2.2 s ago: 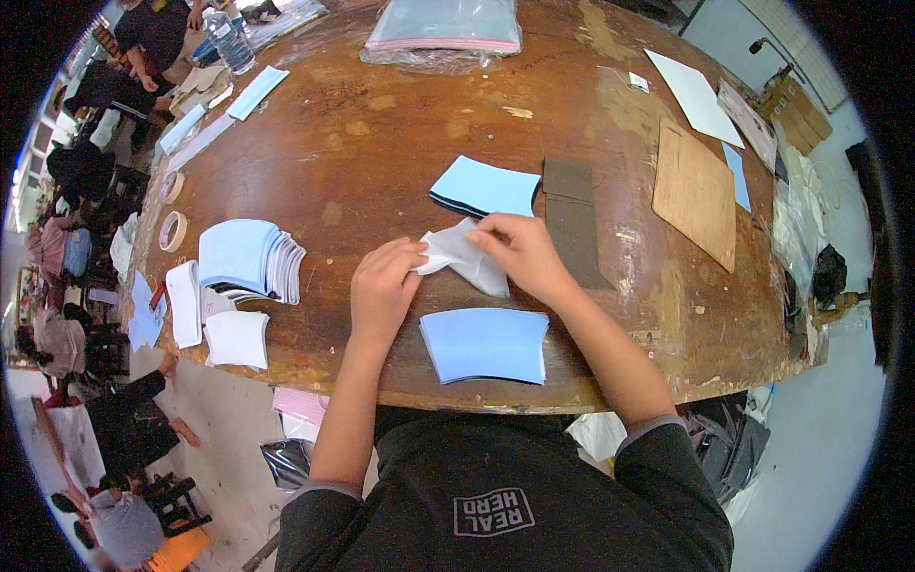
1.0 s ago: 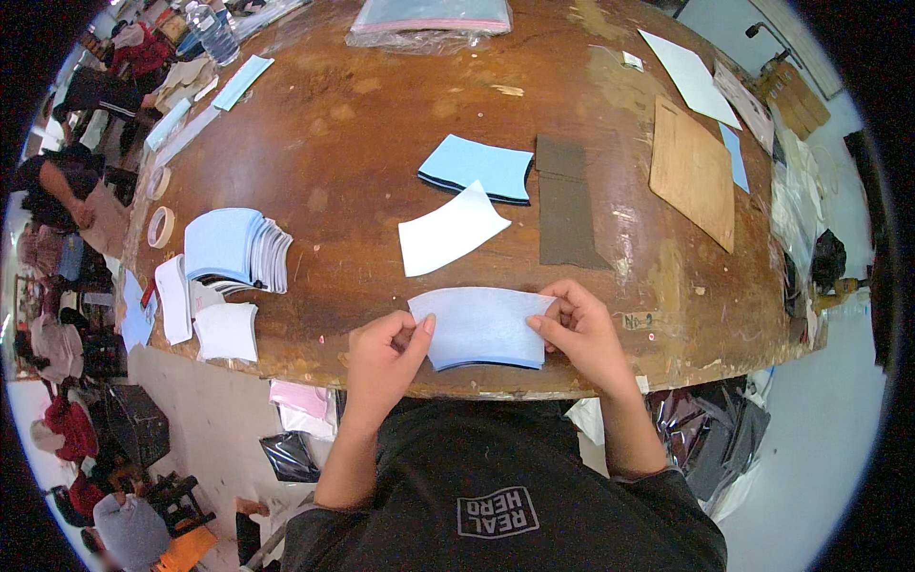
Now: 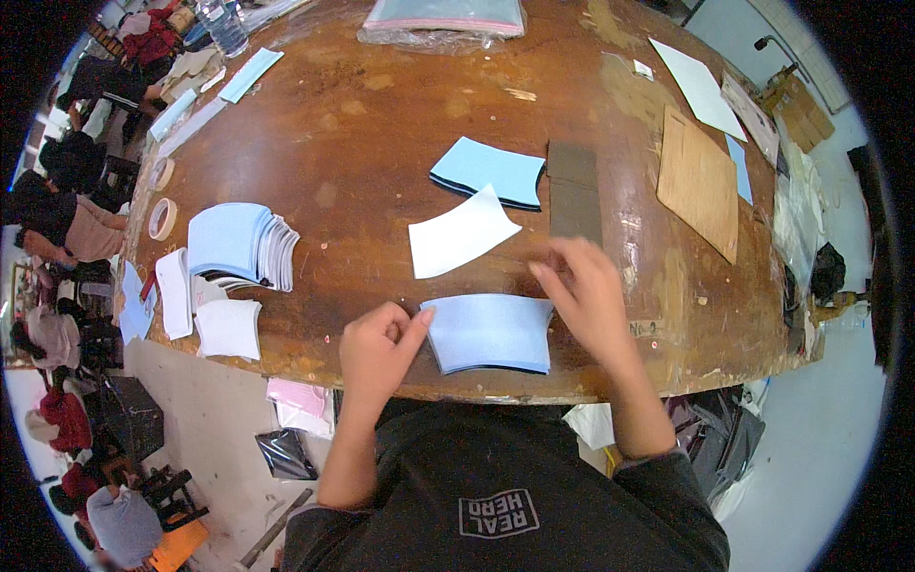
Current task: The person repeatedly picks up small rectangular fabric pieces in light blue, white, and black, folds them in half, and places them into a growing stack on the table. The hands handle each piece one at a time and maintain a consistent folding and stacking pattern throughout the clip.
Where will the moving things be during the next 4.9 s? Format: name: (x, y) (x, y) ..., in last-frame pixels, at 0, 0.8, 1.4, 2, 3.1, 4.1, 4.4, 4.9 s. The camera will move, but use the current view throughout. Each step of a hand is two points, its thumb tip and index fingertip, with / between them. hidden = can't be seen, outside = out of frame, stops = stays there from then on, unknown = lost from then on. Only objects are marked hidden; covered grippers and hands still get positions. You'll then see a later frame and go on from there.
light blue fabric piece: (490, 170) (445, 261) (490, 325) (488, 329) (489, 333) hidden hidden hidden
thin white fabric piece: (462, 235) (462, 235) (462, 235) (462, 235) (444, 244) (491, 325) stops
left hand: (426, 312)/(403, 334) (426, 259)/(401, 248) (447, 314)/(437, 321) (440, 320)/(417, 339) (423, 277)/(424, 261) (437, 321)/(426, 334) (438, 322)/(421, 338) (431, 315)/(407, 337)
right hand: (535, 269)/(543, 247) (462, 269)/(446, 253) (539, 320)/(545, 296) (534, 323)/(542, 299) (449, 240)/(454, 236) (535, 324)/(537, 299) (531, 325)/(537, 299) (535, 307)/(548, 281)

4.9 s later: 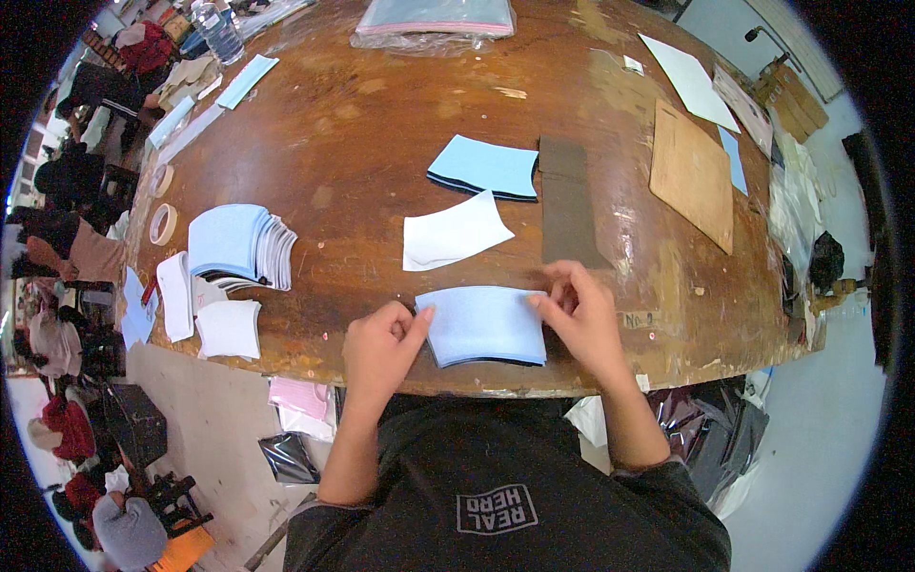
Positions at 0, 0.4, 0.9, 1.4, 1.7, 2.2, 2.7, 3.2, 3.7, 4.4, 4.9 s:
light blue fabric piece: (486, 164) (485, 162) (457, 180) (468, 299) (488, 326) (483, 326) (477, 340) stops
thin white fabric piece: (456, 233) (456, 233) (456, 233) (456, 233) (456, 233) (456, 233) (427, 248) (425, 247) (430, 251) (467, 297) (496, 319)
stack of blue and black fabric pieces: (485, 169) (484, 167) (460, 191) stops
left hand: (427, 311)/(404, 333) (414, 273)/(394, 293) (416, 271)/(399, 272) (426, 278)/(416, 287) (443, 309)/(422, 331) (440, 314)/(415, 333) (410, 284)/(398, 269) (408, 270)/(407, 246) (421, 266)/(416, 246) (414, 283)/(421, 257) (440, 327)/(429, 288)
right hand: (530, 300)/(543, 274) (459, 187)/(461, 175) (448, 199)/(444, 190) (513, 293)/(514, 281) (528, 308)/(535, 303) (523, 313)/(537, 306) (454, 277)/(450, 259) (440, 252)/(447, 249) (445, 244)/(457, 241) (491, 275)/(481, 255) (543, 314)/(545, 290)

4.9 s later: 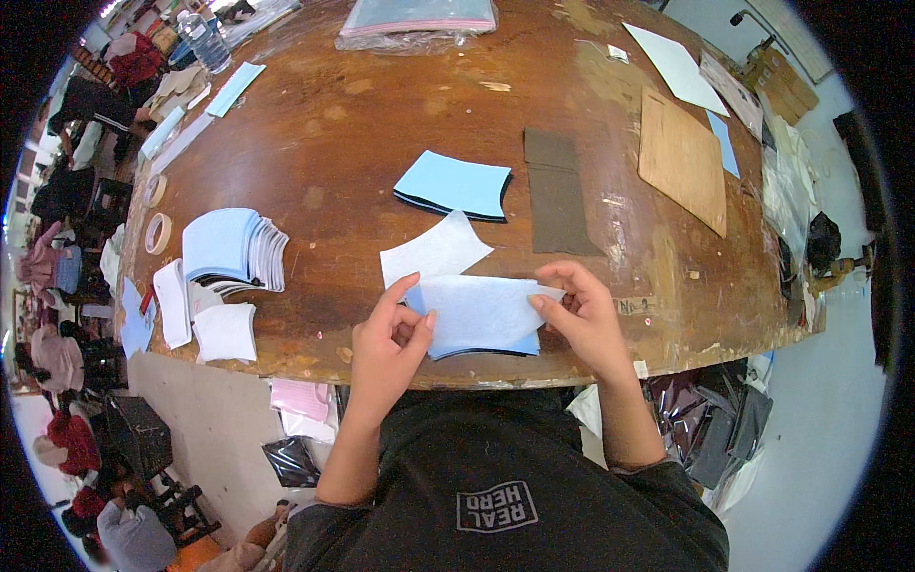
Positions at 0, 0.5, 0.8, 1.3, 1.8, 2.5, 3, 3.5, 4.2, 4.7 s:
thin white fabric piece: (486, 309) (491, 311) (474, 293) (476, 317) stops
left hand: (432, 319)/(420, 281) (446, 302)/(435, 239) (432, 300)/(402, 228) (439, 310)/(414, 263) (427, 303)/(409, 268) (459, 371)/(454, 338) (459, 368)/(456, 311) (459, 368)/(452, 308) (423, 223)/(431, 203) (427, 213)/(423, 199)
right hand: (535, 303)/(536, 279) (496, 306)/(485, 269) (525, 278)/(526, 240) (524, 313)/(529, 284) (524, 312)/(531, 285) (512, 366)/(501, 317) (510, 362)/(492, 289) (524, 317)/(524, 282) (490, 210)/(481, 196) (470, 190)/(470, 182)

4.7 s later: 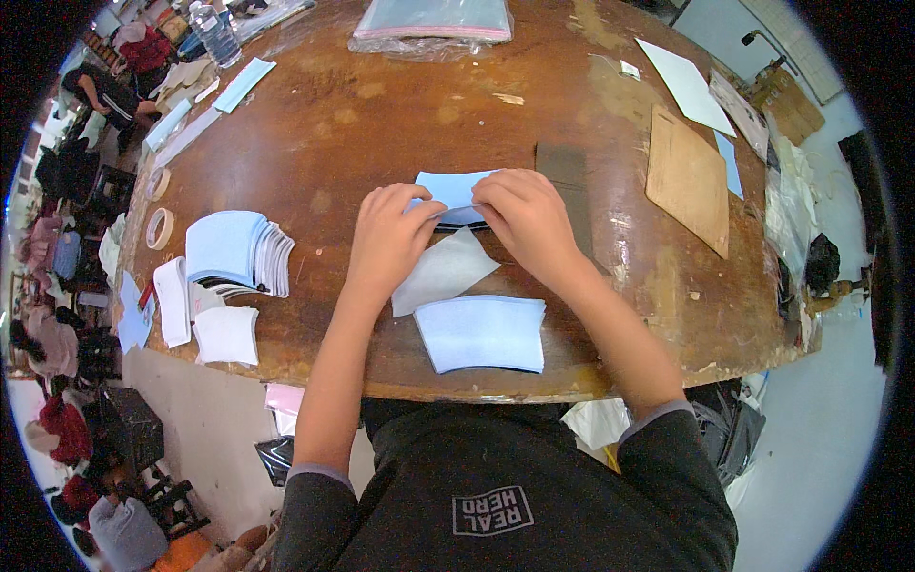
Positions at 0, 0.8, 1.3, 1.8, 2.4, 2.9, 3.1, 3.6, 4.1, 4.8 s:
light blue fabric piece: (457, 197) (485, 333) (487, 331) (487, 332) (487, 332) (487, 332) (487, 332) (487, 332) (487, 332) hidden
thin white fabric piece: (446, 272) (446, 272) (446, 272) (438, 268) (445, 254) (466, 236) (544, 205) (495, 307) (487, 323) (483, 333)
thin white fabric piece: hidden hidden hidden hidden hidden (432, 257) (429, 267) (427, 290) stops
left hand: (438, 225)/(434, 210) (434, 328)/(420, 343) (435, 331)/(418, 348) (400, 311)/(408, 289) (425, 285)/(418, 262) (395, 264)/(393, 254) (385, 286)/(397, 268) (486, 316)/(481, 239) (439, 336)/(444, 298) (437, 328)/(422, 289)
right hand: (482, 205)/(483, 198) (521, 328)/(534, 304) (525, 326)/(538, 302) (496, 277)/(480, 264) (475, 260)/(487, 252) (516, 219)/(519, 213) (579, 205)/(581, 202) (503, 284)/(507, 268) (528, 304)/(528, 289) (524, 319)/(536, 295)

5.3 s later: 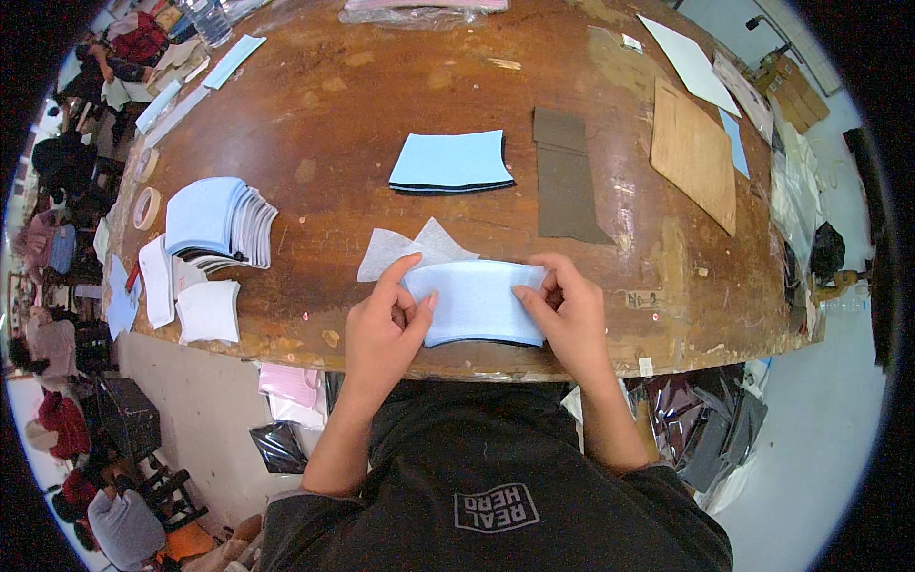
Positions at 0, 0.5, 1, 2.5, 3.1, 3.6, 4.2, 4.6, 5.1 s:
light blue fabric piece: (450, 159) (450, 159) (450, 156) (487, 287) (477, 299) (472, 305) (472, 305) hidden hidden
thin white fabric piece: (413, 249) (413, 249) (413, 249) (413, 249) (413, 249) (413, 249) (444, 256) (483, 303) (479, 300)
left hand: (430, 300)/(415, 260) (381, 228)/(374, 207) (399, 224)/(393, 205) (434, 293)/(434, 280) (426, 300)/(408, 319) (392, 251)/(370, 252) (399, 243)/(392, 230) (428, 291)/(413, 260) (427, 287)/(411, 254)
right hand: (521, 289)/(535, 263) (511, 216)/(506, 189) (489, 183)/(489, 181) (532, 287)/(535, 243) (520, 293)/(531, 259) (513, 254)/(520, 224) (494, 271)/(491, 257) (536, 303)/(554, 319) (529, 297)/(548, 312)

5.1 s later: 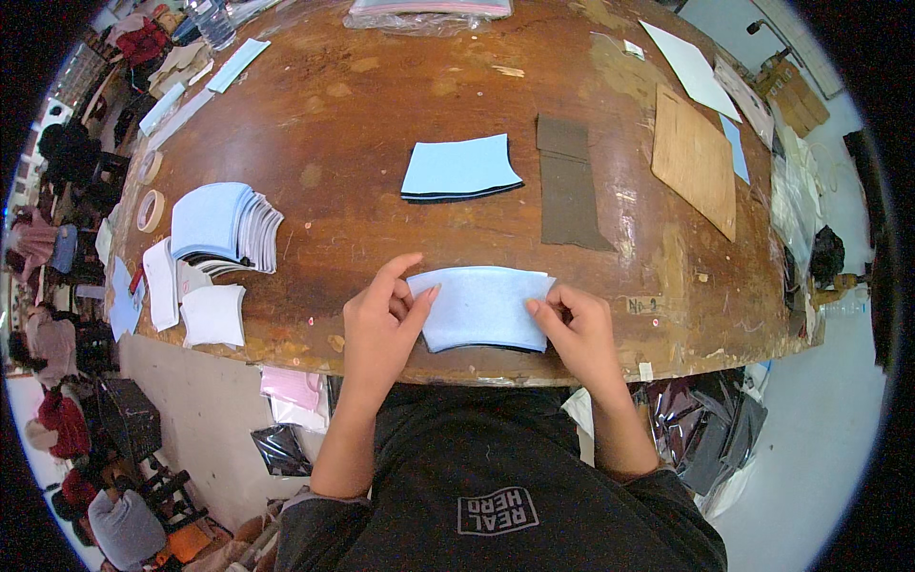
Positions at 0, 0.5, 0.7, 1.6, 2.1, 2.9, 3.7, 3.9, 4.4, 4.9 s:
light blue fabric piece: (460, 166) (460, 166) (460, 166) (458, 183) (484, 304) (468, 311) stops
stack of white fabric pieces: (213, 315) (213, 315) (213, 315) (213, 315) (213, 315) (213, 315) (332, 301) (337, 300) (368, 259) (469, 212)
left hand: (431, 293)/(415, 261) (409, 276)/(394, 246) (411, 221)/(409, 193) (432, 202)/(431, 191) (436, 289)/(414, 241) (336, 291)/(315, 274) (315, 329)/(296, 317) (318, 315)/(292, 315) (343, 272)/(311, 237) (441, 203)/(429, 198)
right hand: (531, 303)/(550, 317) (545, 273)/(558, 272) (516, 214)/(510, 188) (498, 190)/(500, 178) (529, 296)/(542, 269) (476, 330)/(489, 314) (369, 359)/(352, 324) (366, 361)/(349, 326) (400, 289)/(436, 205) (498, 212)/(502, 200)

